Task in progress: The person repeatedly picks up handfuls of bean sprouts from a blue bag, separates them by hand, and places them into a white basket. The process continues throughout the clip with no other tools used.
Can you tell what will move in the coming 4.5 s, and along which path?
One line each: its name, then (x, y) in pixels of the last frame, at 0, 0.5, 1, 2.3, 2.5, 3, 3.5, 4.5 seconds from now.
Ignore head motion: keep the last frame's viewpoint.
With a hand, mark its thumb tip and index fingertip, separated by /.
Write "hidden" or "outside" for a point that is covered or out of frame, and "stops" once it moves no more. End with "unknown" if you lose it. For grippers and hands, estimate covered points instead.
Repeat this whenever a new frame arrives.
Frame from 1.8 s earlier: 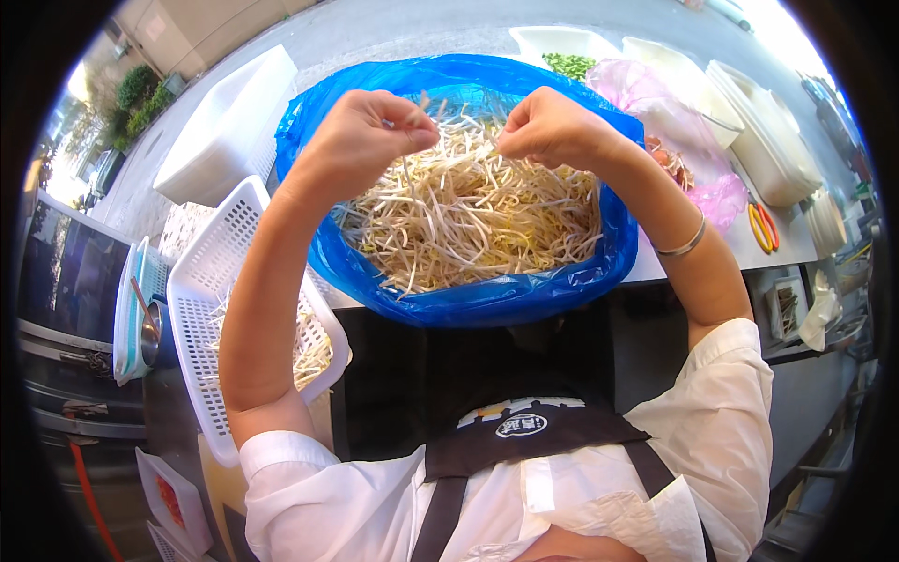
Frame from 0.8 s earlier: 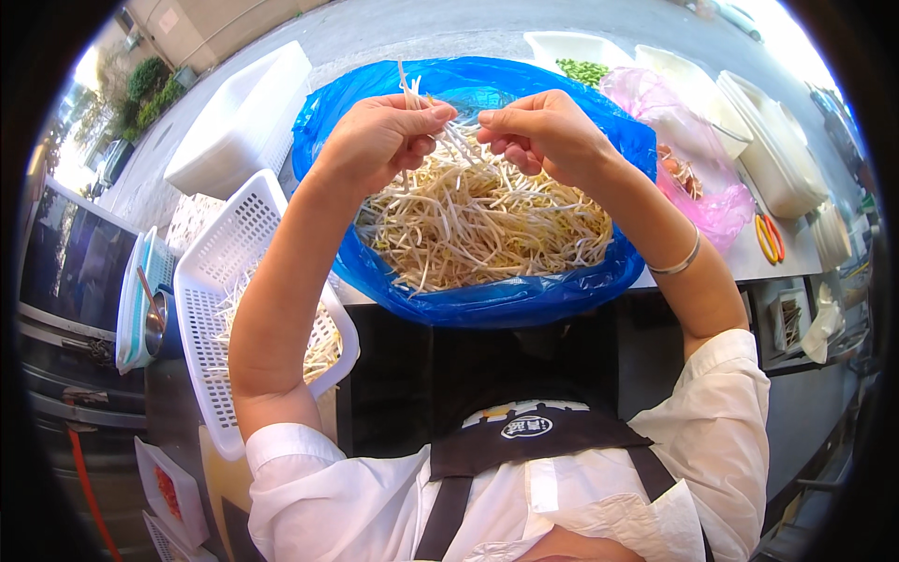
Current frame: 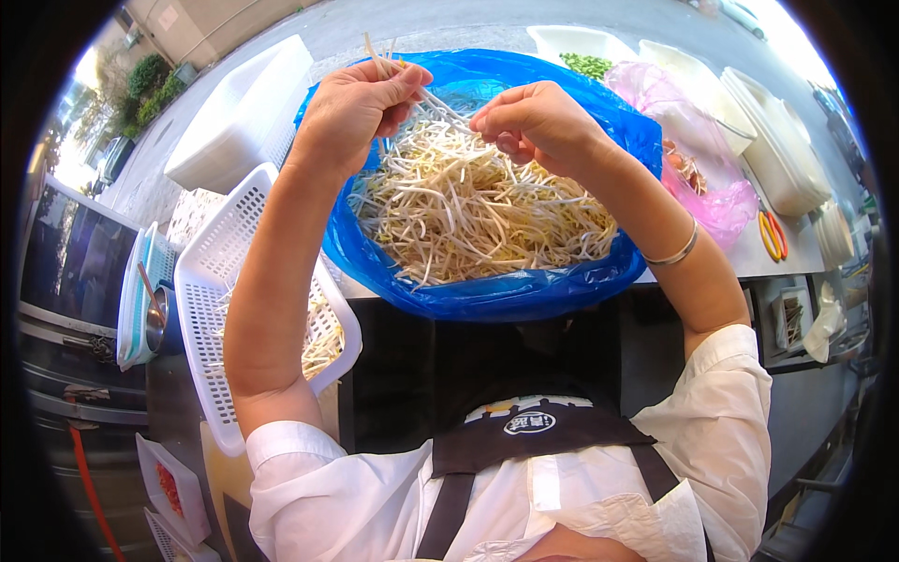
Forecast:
small bunch of bean sprouts: (410, 91) (389, 90) (413, 109) (418, 106) (418, 104) (413, 95) hidden hidden
left hand: (416, 71)/(424, 79) (393, 58)/(413, 69) (443, 89)/(447, 102) (432, 77)/(446, 96) (430, 71)/(445, 89) (421, 57)/(437, 75) (516, 187)/(496, 183) (467, 138)/(463, 139)
right hand: (479, 127)/(476, 132) (439, 192)/(469, 185) (519, 101)/(529, 118) (466, 150)/(471, 152) (466, 136)/(471, 146) (487, 114)/(485, 129) (539, 89)/(535, 97) (528, 140)/(527, 125)

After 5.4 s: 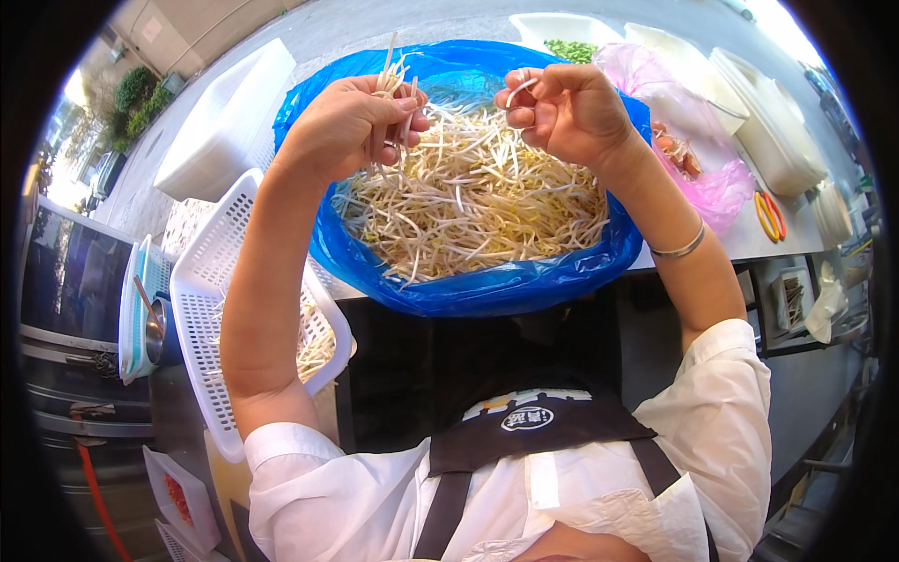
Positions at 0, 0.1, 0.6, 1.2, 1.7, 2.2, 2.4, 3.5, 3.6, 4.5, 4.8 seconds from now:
small bunch of bean sprouts: (393, 107) (392, 102) (391, 99) (398, 101) (415, 108) (427, 107) (429, 108) (398, 106) (390, 100) (390, 92) (421, 106)
left hand: (423, 98)/(422, 103) (422, 96)/(419, 103) (432, 94)/(421, 107) (443, 96)/(436, 97) (443, 95)/(448, 110) (455, 106)/(449, 124) (458, 111)/(450, 127) (418, 87)/(430, 102) (410, 77)/(422, 93) (413, 77)/(423, 90) (456, 112)/(452, 117)
right hand: (528, 83)/(530, 87) (511, 98)/(514, 102) (508, 138)/(491, 127) (488, 94)/(483, 105) (467, 134)/(467, 132) (468, 69)/(467, 66) (464, 68)/(465, 71) (481, 70)/(486, 82) (481, 78)/(480, 91) (494, 137)/(488, 136) (452, 89)/(452, 89)

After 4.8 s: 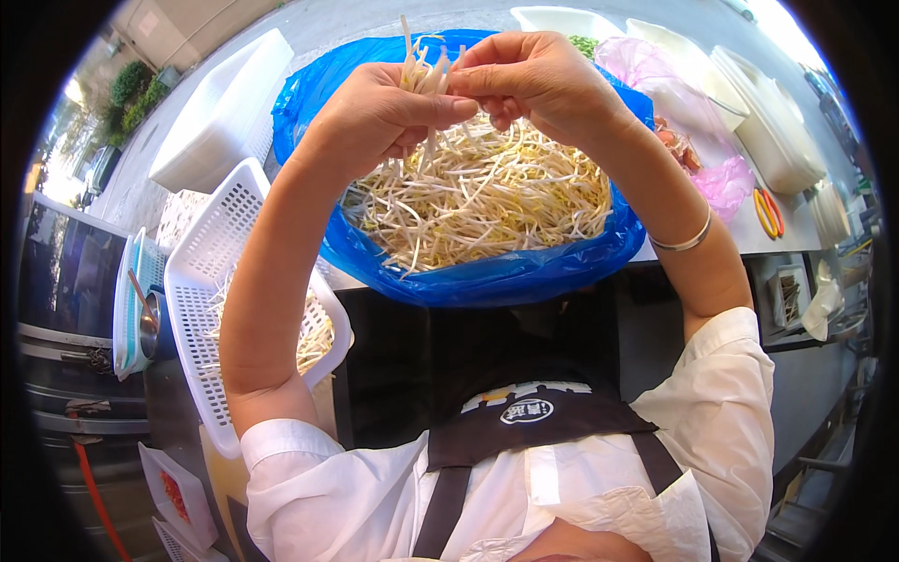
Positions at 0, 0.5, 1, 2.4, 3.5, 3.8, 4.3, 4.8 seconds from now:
blue plastic bag of bean sprouts: (466, 170) (466, 170) (466, 170) (466, 170) (466, 170) (466, 170) (473, 166) (492, 156)
small bunch of bean sprouts: (426, 93) (359, 70) (362, 68) (430, 83) (221, 124) (243, 320) hidden hidden
left hand: (461, 99)/(456, 105) (398, 62)/(385, 80) (401, 58)/(390, 75) (471, 100)/(463, 106) (247, 111)/(261, 108) (223, 324)/(216, 298) (519, 229)/(554, 182) (603, 169)/(617, 155)
right hand: (458, 76)/(457, 76) (433, 95)/(443, 94) (503, 156)/(501, 145) (533, 125)/(530, 127) (707, 120)/(708, 104) (709, 117)/(709, 109) (621, 153)/(643, 125) (673, 140)/(667, 130)

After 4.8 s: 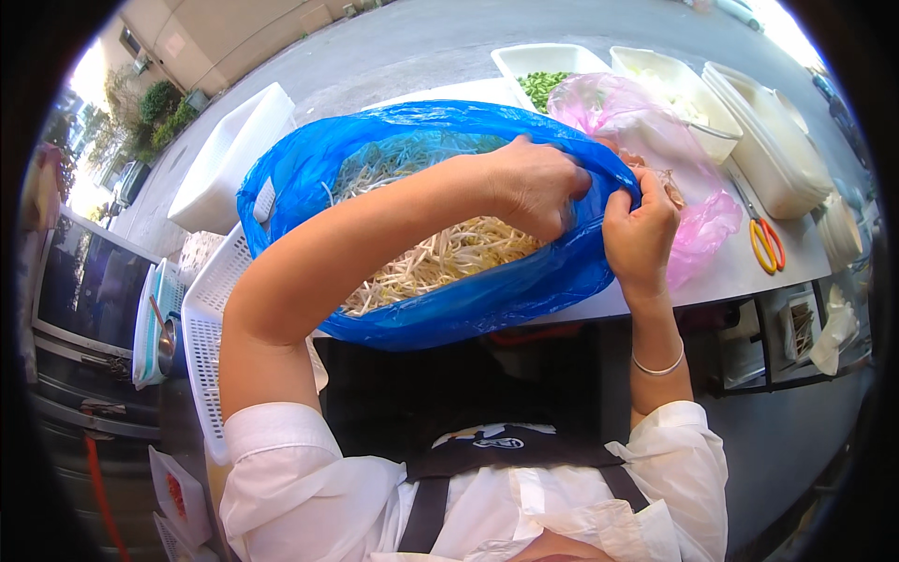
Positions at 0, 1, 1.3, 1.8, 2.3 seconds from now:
blue plastic bag of bean sprouts: (438, 222) (434, 225) (436, 227) (410, 233) (415, 233)
large handful of bean sprouts: hidden (564, 225) (533, 215) (375, 187) (366, 190)
left hand: (547, 227)/(569, 209) (538, 240)/(571, 218) (502, 219)/(538, 199) (330, 195)/(349, 179) (347, 208)/(355, 165)
right hand: (627, 187)/(621, 176) (610, 209)/(618, 185) (612, 207)/(621, 179) (556, 200)/(583, 160) (410, 211)/(391, 178)

